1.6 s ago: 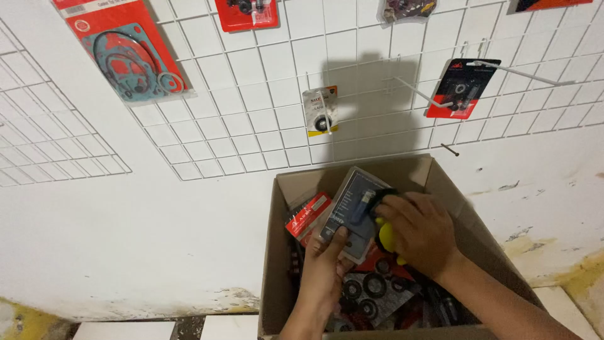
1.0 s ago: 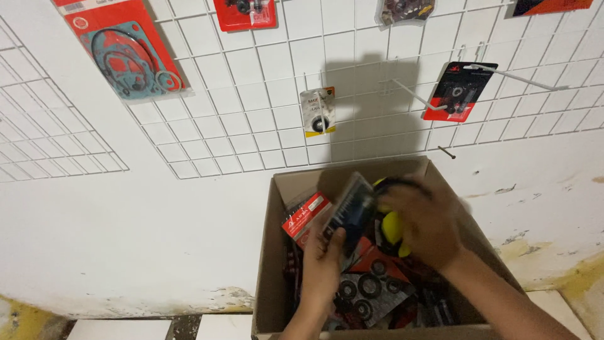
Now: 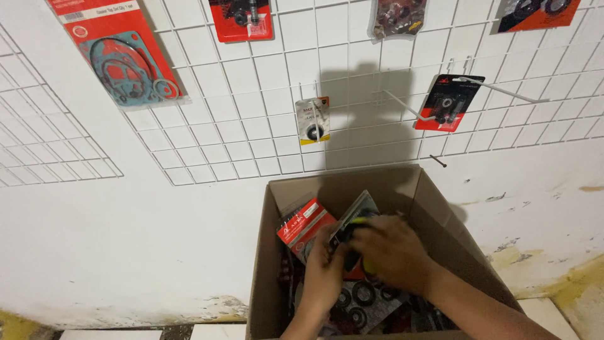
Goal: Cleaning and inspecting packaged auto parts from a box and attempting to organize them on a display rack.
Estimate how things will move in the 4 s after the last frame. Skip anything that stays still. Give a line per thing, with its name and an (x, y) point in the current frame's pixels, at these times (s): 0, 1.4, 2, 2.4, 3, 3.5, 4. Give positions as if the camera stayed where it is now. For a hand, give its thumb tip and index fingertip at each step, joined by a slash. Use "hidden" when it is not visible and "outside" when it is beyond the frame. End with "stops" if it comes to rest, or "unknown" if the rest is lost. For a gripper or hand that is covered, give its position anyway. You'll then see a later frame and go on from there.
blue headlight bulb blister pack: (352, 223) (368, 222) (348, 216) (356, 210) (351, 208) stops
yellow and black cloth: (364, 246) (358, 266) (387, 240) (361, 265) (363, 272) (371, 271) (361, 271)
left hand: (344, 250)/(345, 225) (341, 261)/(353, 229) (315, 225)/(337, 211) (332, 231)/(349, 216) (319, 230)/(339, 211) (313, 228)/(333, 208) (315, 231)/(322, 230)
right hand: (363, 252)/(352, 240) (358, 270)/(341, 252) (385, 219)/(376, 198) (356, 259)/(343, 244) (366, 268)/(348, 249) (367, 260)/(360, 249) (365, 271)/(348, 251)

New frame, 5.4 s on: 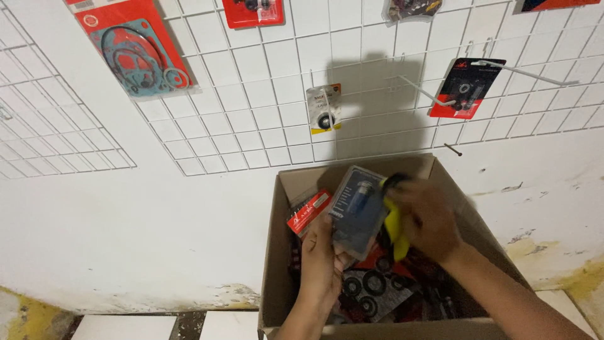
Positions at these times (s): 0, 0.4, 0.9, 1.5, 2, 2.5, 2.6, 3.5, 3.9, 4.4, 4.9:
blue headlight bulb blister pack: (358, 212) (357, 205) (355, 206) (363, 217) (363, 231) (360, 229) (359, 222) (361, 225) (344, 207) (347, 219) (356, 235)
yellow and black cloth: (394, 220) (388, 228) (411, 233) (399, 244) (387, 245) (388, 243) (389, 241) (390, 247) (375, 240) (387, 248) (382, 254)
left hand: (324, 217)/(343, 211) (323, 217)/(342, 215) (317, 213)/(314, 200) (371, 236)/(359, 214) (375, 255)/(363, 227) (369, 250)/(358, 222) (367, 243)/(353, 218) (368, 249)/(360, 216) (320, 192)/(350, 190) (313, 193)/(345, 181) (339, 202)/(352, 200)
right hand: (403, 209)/(394, 194) (396, 220)/(387, 205) (391, 208)/(390, 183) (399, 223)/(388, 191) (383, 231)/(379, 209) (381, 232)/(378, 205) (385, 230)/(382, 203) (383, 233)/(381, 209) (377, 250)/(375, 232) (382, 235)/(378, 214) (373, 239)/(357, 221)

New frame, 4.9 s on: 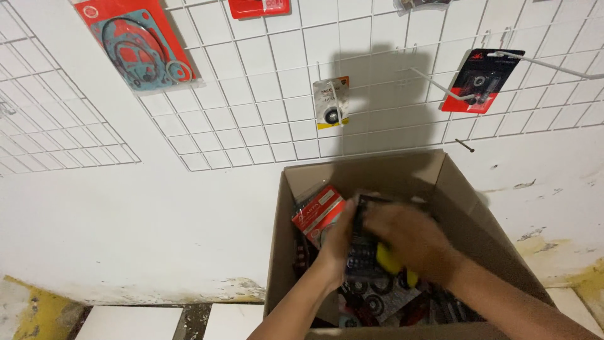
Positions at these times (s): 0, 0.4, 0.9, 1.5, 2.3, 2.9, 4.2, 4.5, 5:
blue headlight bulb blister pack: (364, 238) (368, 225) (370, 226) (367, 225) (357, 225) (349, 222) (358, 217) (357, 219) (374, 227)
yellow and black cloth: (391, 258) (379, 270) (376, 278) (380, 267) (382, 270) (382, 281) (376, 292) (376, 285) (366, 250)
left hand: (348, 204)/(360, 202) (342, 202)/(359, 201) (345, 202)/(361, 200) (344, 203)/(359, 202) (329, 197)/(344, 195) (320, 193)/(344, 195) (333, 202)/(345, 192) (327, 202)/(337, 192) (346, 205)/(369, 200)
right hand: (381, 243)/(366, 223) (369, 279)/(358, 262) (371, 287)/(354, 270) (375, 268)/(360, 251) (375, 273)/(361, 255) (377, 275)/(357, 259) (366, 281)/(353, 266) (370, 282)/(360, 264) (371, 285)/(363, 275)

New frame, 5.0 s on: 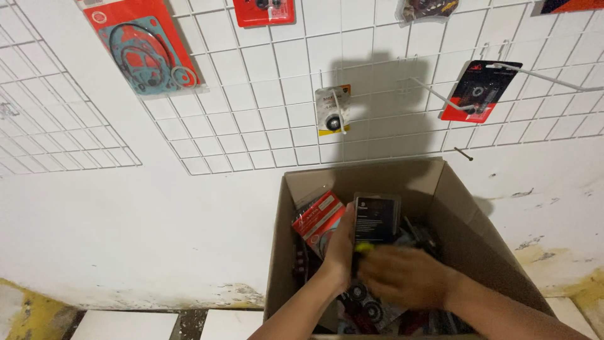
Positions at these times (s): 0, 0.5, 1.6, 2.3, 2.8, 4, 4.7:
blue headlight bulb blister pack: (375, 229) (374, 219) (366, 239) (348, 227) (363, 234) (363, 237) (357, 224)
yellow and black cloth: (367, 253) (380, 265) (409, 251) (389, 284) (389, 269) (381, 270) (402, 263)
left hand: (347, 207)/(370, 203) (348, 207)/(371, 212) (352, 211)/(365, 214) (317, 199)/(345, 193) (338, 207)/(357, 203) (347, 208)/(370, 207) (326, 198)/(350, 190)
right hand: (372, 288)/(364, 278) (379, 271)/(364, 251) (409, 222)/(402, 208) (379, 276)/(371, 262) (383, 261)/(372, 244) (380, 259)/(372, 249) (386, 232)/(387, 216)

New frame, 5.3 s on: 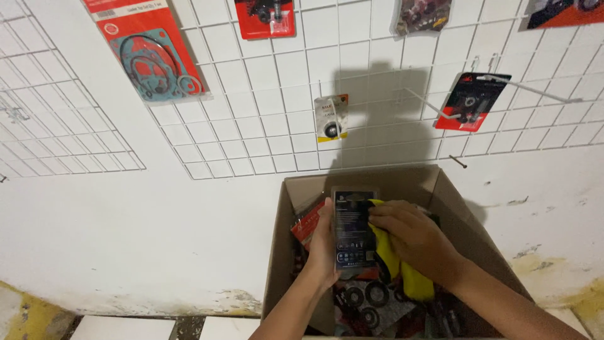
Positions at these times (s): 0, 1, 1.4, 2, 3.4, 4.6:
blue headlight bulb blister pack: (356, 229) (351, 229) (356, 214) (382, 209) hidden hidden
yellow and black cloth: (396, 257) (375, 290) (382, 291) stops
left hand: (324, 202)/(361, 202) (330, 203)/(356, 197) (356, 214)/(350, 197) (356, 216)/(357, 203) outside unknown
right hand: (384, 234)/(373, 221) (378, 296)/(354, 277) (367, 247)/(366, 230) (412, 231)/(400, 208) unknown

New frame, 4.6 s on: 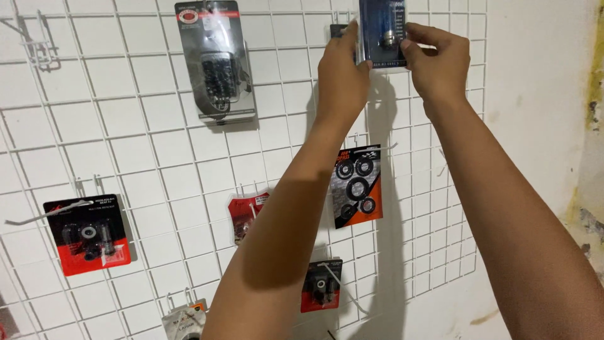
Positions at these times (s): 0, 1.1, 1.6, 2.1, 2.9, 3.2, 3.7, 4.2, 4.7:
blue headlight bulb blister pack: (383, 26) (348, 58) (341, 93) hidden hidden hidden hidden hidden hidden
left hand: (364, 64)/(354, 20) (348, 110)/(334, 75) (335, 143)/(320, 107) (313, 257)/(314, 259) outside outside outside outside outside
right hand: (408, 47)/(409, 28) (366, 82)/(369, 61) (384, 98)/(386, 84) (334, 235)/(334, 232) outside outside outside outside outside

